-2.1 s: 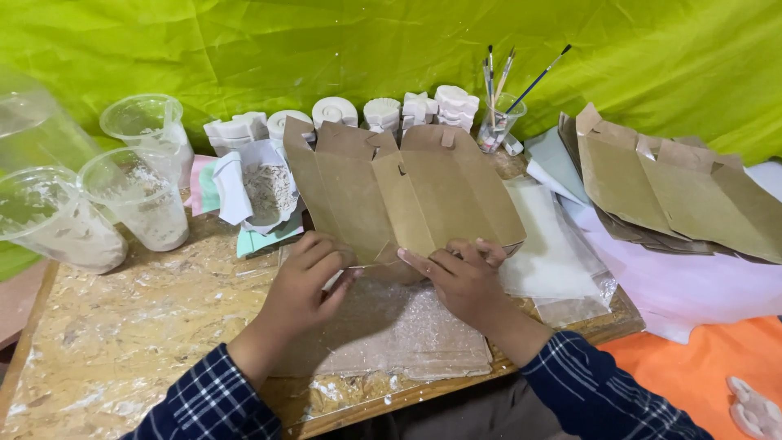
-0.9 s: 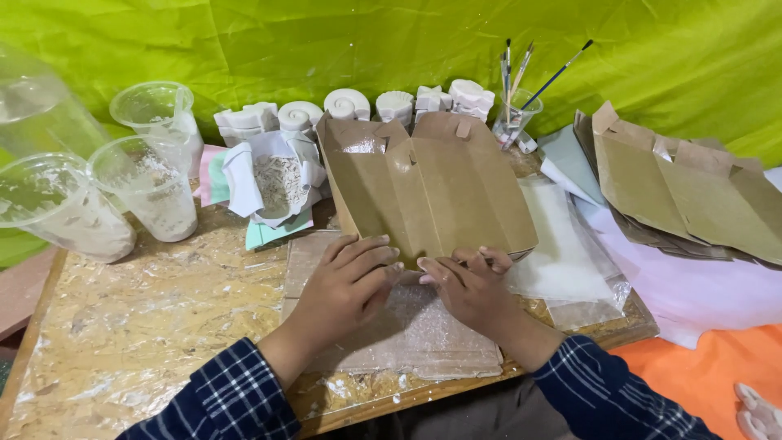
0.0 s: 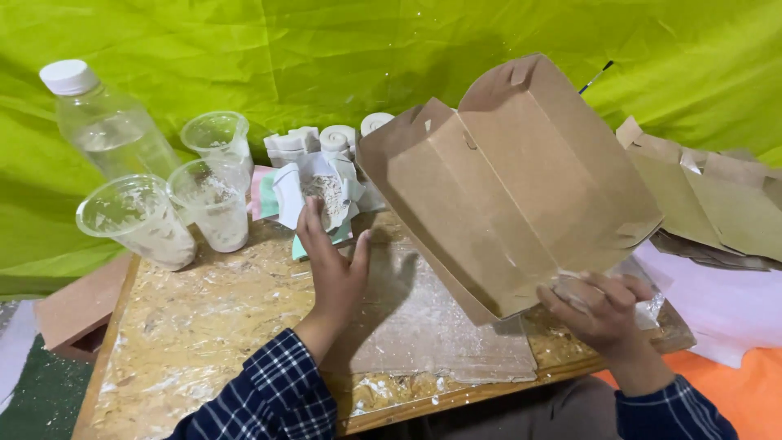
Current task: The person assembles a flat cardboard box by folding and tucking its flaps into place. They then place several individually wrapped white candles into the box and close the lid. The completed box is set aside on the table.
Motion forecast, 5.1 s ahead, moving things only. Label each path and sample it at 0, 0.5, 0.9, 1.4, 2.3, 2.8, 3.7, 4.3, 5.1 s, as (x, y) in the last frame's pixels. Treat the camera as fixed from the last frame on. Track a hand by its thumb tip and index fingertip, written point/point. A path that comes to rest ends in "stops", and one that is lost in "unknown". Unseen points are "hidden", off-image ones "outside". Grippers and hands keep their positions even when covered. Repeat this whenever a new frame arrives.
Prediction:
brown cardboard box: (501, 196) (474, 250) (435, 245) (402, 227) (392, 234) (394, 232) (395, 229) (388, 221) (393, 215)
left hand: (364, 233)/(311, 198) (454, 364)/(468, 345) (442, 314)/(485, 322) (413, 313)/(450, 278) (434, 308)/(453, 286) (442, 303)/(456, 289) (450, 303)/(452, 296) (437, 299)/(445, 290) (409, 283)/(407, 283)
right hand: (546, 284)/(538, 297) (535, 215)/(531, 223) (486, 139)/(476, 142) (543, 179)/(544, 166) (490, 294)/(499, 285) (483, 299)/(493, 291) (474, 294)/(479, 290) (475, 295)/(467, 295) (471, 275)/(475, 272)

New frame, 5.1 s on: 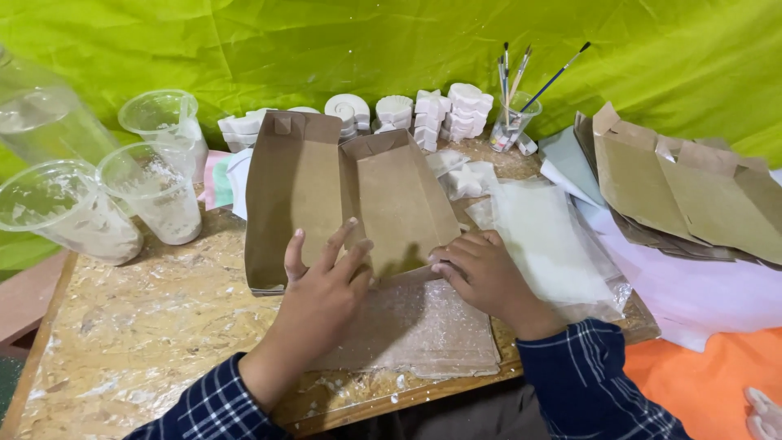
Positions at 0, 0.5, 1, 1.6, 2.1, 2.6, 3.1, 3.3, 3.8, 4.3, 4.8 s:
brown cardboard box: (349, 203) (348, 204) (347, 206) (347, 205) (350, 202) (350, 202) (360, 199) (359, 203) (356, 204) (429, 196) (395, 206)
left hand: (363, 277)/(362, 277) (351, 298)/(360, 291) (363, 294)/(368, 289) (367, 286)/(372, 287) (374, 288)/(380, 292) (370, 283)/(377, 280) (379, 295)/(392, 287) (377, 303)/(394, 281) (369, 304)/(391, 289) (357, 306)/(406, 313) (325, 219)/(291, 174)
right hand: (434, 266)/(438, 263) (432, 268)/(429, 266) (420, 279)/(427, 275) (415, 284)/(421, 282) (414, 290)/(415, 278) (414, 288)/(415, 282) (419, 284)/(421, 275) (422, 285)/(423, 273) (421, 308)/(420, 276) (593, 203)/(583, 177) (518, 206)/(517, 205)

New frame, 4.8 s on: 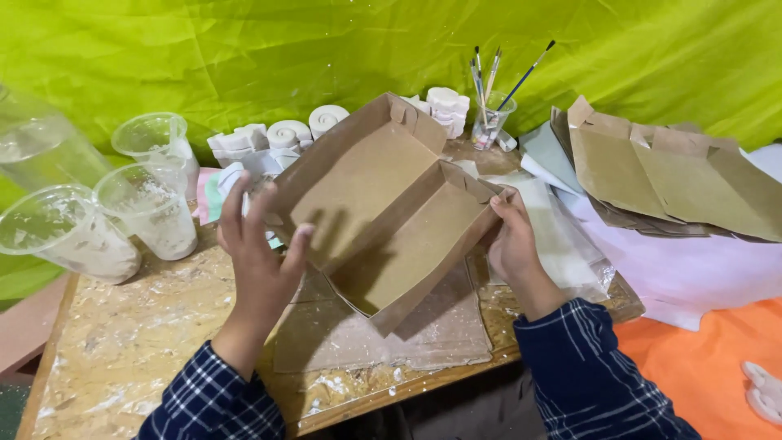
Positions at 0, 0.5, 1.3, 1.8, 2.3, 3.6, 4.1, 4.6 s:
brown cardboard box: (381, 210) (366, 203) (323, 263) (317, 260) (319, 259) (322, 248) (322, 249) (318, 254)
wrapped white rounded candle: hidden hidden (423, 169) (416, 162) (421, 163) (274, 323) (278, 303) (278, 303)
left hand: (311, 225)/(275, 185) (262, 213)/(219, 211) (197, 220)/(199, 209) (198, 219)/(199, 202) (202, 218)/(199, 200) (213, 219)/(199, 196) (201, 219)/(188, 197) (208, 225)/(191, 197)
right hand: (498, 201)/(498, 201) (486, 194)/(493, 180) (449, 183)/(443, 164) (406, 169)/(425, 154) (419, 177)/(429, 152) (302, 331)/(281, 323) (429, 123)/(419, 108) (435, 204)/(441, 171)

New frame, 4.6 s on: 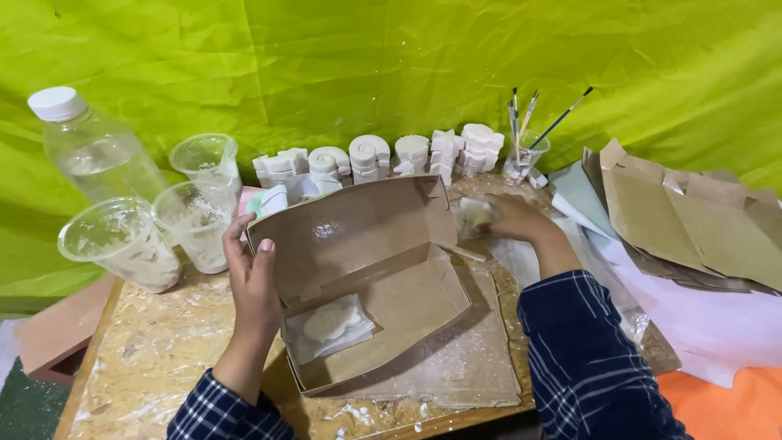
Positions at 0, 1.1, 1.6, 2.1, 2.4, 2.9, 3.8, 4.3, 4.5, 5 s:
brown cardboard box: (363, 279) (361, 278) (360, 278) (361, 280) (359, 279) (352, 281) (340, 277) (346, 276) stops
wrapped white star candle: (474, 215) (475, 215) (522, 174) (395, 303) (392, 299) (385, 292) stops
wrapped white dolphin candle: hidden hidden hidden hidden hidden (454, 223) (437, 215) (501, 161) (437, 194) (323, 353)
left hand: (265, 244)/(249, 215) (266, 245)/(248, 215) (271, 242)/(252, 211) (271, 248)/(249, 217) (271, 248)/(249, 217) (248, 242)/(236, 220) (236, 236)/(230, 220) (238, 237)/(226, 215) stops
right hand: (471, 235)/(477, 202) (474, 241)/(483, 192) (530, 183)/(529, 159) (409, 318)/(392, 281) (400, 304)/(382, 274) (466, 193)/(463, 183) (431, 234)/(432, 208) (488, 176)/(506, 168) (440, 217)/(448, 195) (331, 362)/(316, 330)

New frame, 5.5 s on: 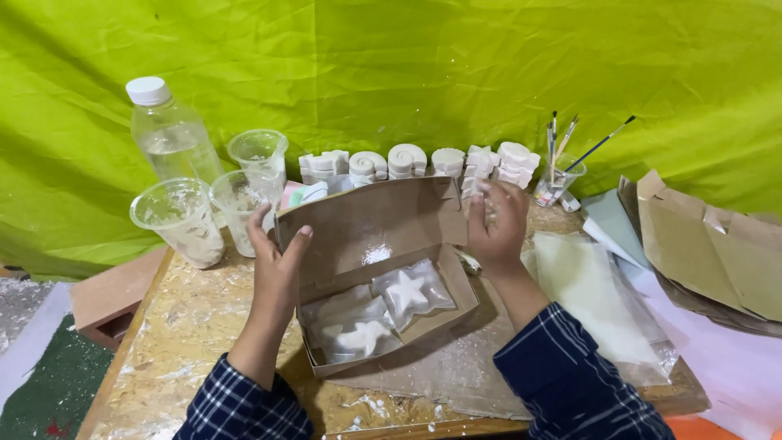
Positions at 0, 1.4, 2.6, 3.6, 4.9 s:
brown cardboard box: (379, 271) (274, 309) (272, 306) (316, 306) (428, 274)
wrapped white seashell candle: hidden (364, 201) (349, 304) (471, 333) (471, 333)
left hand: (304, 229)/(265, 205) (190, 358)/(148, 333) (223, 349)/(160, 328) (246, 333)/(198, 308) (368, 277)/(331, 238)
right hand: (473, 195)/(476, 184) (374, 224)/(370, 222) (356, 304)/(336, 289) (437, 308)/(445, 324) (568, 166)/(561, 164)

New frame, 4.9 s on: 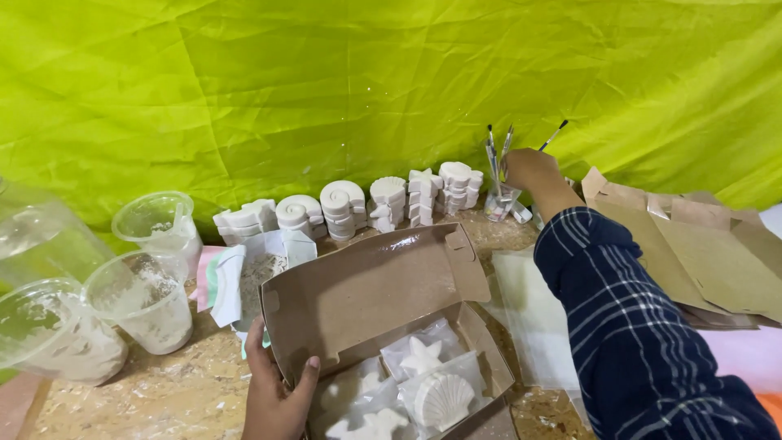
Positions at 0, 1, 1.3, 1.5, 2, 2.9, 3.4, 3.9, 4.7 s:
brown cardboard box: (385, 336) (387, 345) (387, 348) (388, 350) (388, 349) (385, 355) (391, 349) (399, 360) (424, 408)
small paint tube: (505, 177) (401, 355) (391, 377) (391, 377) (391, 377) (391, 377) hidden hidden hidden
wooden-handled paintbrush: (494, 171) (494, 171) (494, 171) (494, 171) (492, 162) (375, 383) (395, 357) hidden hidden
left hand: (313, 359)/(263, 315) (301, 361)/(264, 311) (297, 363)/(265, 310) (292, 366)/(263, 312) (293, 365)/(262, 312) (290, 359)/(254, 306) (296, 361)/(261, 299) (285, 409)/(285, 310) outside
right hand: (514, 179)/(507, 177) (403, 370)/(407, 354) (406, 322)/(405, 308) (526, 148)/(529, 142) (497, 161)/(492, 163) (403, 357)/(389, 336) (485, 264)/(479, 229) (501, 309)/(492, 223) (544, 349)/(515, 337)

